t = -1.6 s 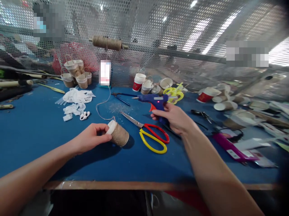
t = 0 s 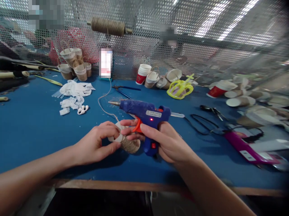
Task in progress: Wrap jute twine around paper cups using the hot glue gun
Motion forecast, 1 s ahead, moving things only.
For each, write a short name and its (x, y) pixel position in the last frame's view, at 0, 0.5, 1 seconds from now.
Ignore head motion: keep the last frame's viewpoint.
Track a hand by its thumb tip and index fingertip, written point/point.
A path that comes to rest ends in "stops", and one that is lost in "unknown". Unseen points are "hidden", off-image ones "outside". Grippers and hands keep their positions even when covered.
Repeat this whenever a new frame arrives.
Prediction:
twine-wrapped paper cup: (128, 140) (122, 131) (121, 131)
blue hot glue gun: (147, 115) (163, 115) (158, 122)
left hand: (120, 143)/(117, 147) (115, 133)/(112, 137) (115, 134)/(113, 138)
right hand: (138, 126)/(128, 123) (146, 123)/(146, 127) (142, 130)/(149, 138)

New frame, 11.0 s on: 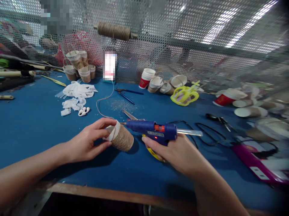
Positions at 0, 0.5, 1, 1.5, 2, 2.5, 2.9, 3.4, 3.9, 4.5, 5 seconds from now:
twine-wrapped paper cup: (121, 137) (120, 136) (118, 134) (121, 142) (119, 145) (121, 147) (121, 147) (122, 147) (117, 141) (120, 143) (119, 144)
blue hot glue gun: (154, 131) (159, 107) (147, 109) (149, 113) stops
jute twine strand: (97, 103) (97, 103) (97, 103) (108, 105) (114, 106) (115, 110) (114, 111) (112, 113) (111, 109) stops
left hand: (109, 141)/(109, 145) (109, 139)/(107, 144) (108, 138)/(109, 142) (109, 144)/(112, 146) (110, 142)/(114, 144) (110, 146)/(112, 149) (108, 147)/(112, 152) (108, 150)/(110, 155) (117, 149)/(114, 144) (116, 149)/(118, 148) (117, 153)/(116, 147)
right hand: (143, 138)/(153, 148) (153, 112)/(154, 116) (144, 108)/(148, 113) (124, 112)/(123, 116) (137, 114)/(137, 117) (133, 116)/(133, 119) (128, 118)/(129, 122) (122, 125)/(123, 128) (124, 126)/(123, 127) (121, 130)/(125, 132) (120, 130)/(122, 131)

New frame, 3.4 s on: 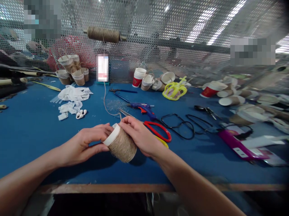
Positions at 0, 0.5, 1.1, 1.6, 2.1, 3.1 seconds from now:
twine-wrapped paper cup: (121, 143) (116, 139) (119, 140) (118, 141) (120, 135) (117, 133)
blue hot glue gun: (144, 109) (144, 109) (144, 109) (144, 109) (144, 109) (153, 102)
jute twine strand: (109, 113) (108, 109) (107, 109) (107, 109) (100, 106) (100, 106)
left hand: (108, 147)/(111, 151) (116, 146)/(114, 141) (116, 146)/(117, 144) (117, 149)/(116, 144) (113, 139)/(107, 143) (110, 136)/(107, 141)
right hand: (119, 123)/(120, 126) (121, 123)/(121, 125) (119, 127)/(122, 129) (117, 127)/(120, 129) (125, 117)/(126, 117) (144, 114)/(146, 116)

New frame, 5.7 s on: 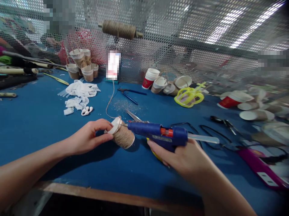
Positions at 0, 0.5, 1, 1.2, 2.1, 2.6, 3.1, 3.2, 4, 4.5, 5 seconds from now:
twine-wrapped paper cup: (122, 134) (122, 134) (121, 134) (120, 134) (122, 134) (120, 133) (121, 134) (121, 134) (121, 134) (123, 139) (126, 152)
blue hot glue gun: (160, 134) (159, 131) (157, 138) (154, 140) (157, 130) (155, 138) (156, 137) (157, 136) (154, 128) (164, 107) (161, 114)
left hand: (113, 135)/(114, 138) (113, 135)/(114, 139) (114, 134)/(113, 139) (114, 134)/(115, 138) (113, 135)/(113, 138) (113, 132)/(113, 135) (113, 133)/(113, 136) (112, 133)/(113, 136) (111, 134)/(112, 136) (112, 138)/(114, 140) (113, 149)/(114, 154)
right hand: (153, 140)/(148, 147) (151, 137)/(155, 149) (149, 141)/(146, 149) (150, 144)/(143, 150) (149, 136)/(151, 144) (147, 142)/(147, 151) (150, 145)/(144, 148) (149, 141)/(147, 146) (144, 135)/(158, 148) (158, 111)/(161, 118) (142, 112)/(140, 122)

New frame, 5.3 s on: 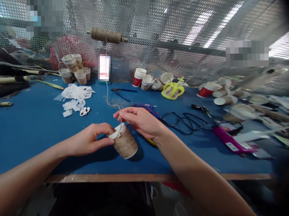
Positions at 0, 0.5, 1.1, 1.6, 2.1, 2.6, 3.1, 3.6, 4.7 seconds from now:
twine-wrapped paper cup: (124, 142) (123, 137) (124, 138) (124, 135) (117, 135) (120, 136) (118, 133) (122, 130) (121, 127)
jute twine strand: (111, 105) (119, 102) (118, 103) (117, 103) (111, 103) (115, 103) (115, 103) (108, 102) (108, 102)
left hand: (113, 140)/(115, 143) (114, 136)/(114, 139) (113, 138)/(116, 143) (115, 140)/(115, 138) (120, 140)/(116, 140) (119, 139)/(114, 140) (118, 136)/(116, 138) (114, 131)/(111, 135) (112, 129)/(110, 132)
right hand: (119, 114)/(118, 120) (129, 114)/(129, 117) (126, 119)/(126, 121) (127, 117)/(127, 122) (120, 127)/(121, 130) (122, 125)/(123, 127) (120, 128)/(121, 130) (139, 107)/(138, 105) (142, 114)/(142, 119)

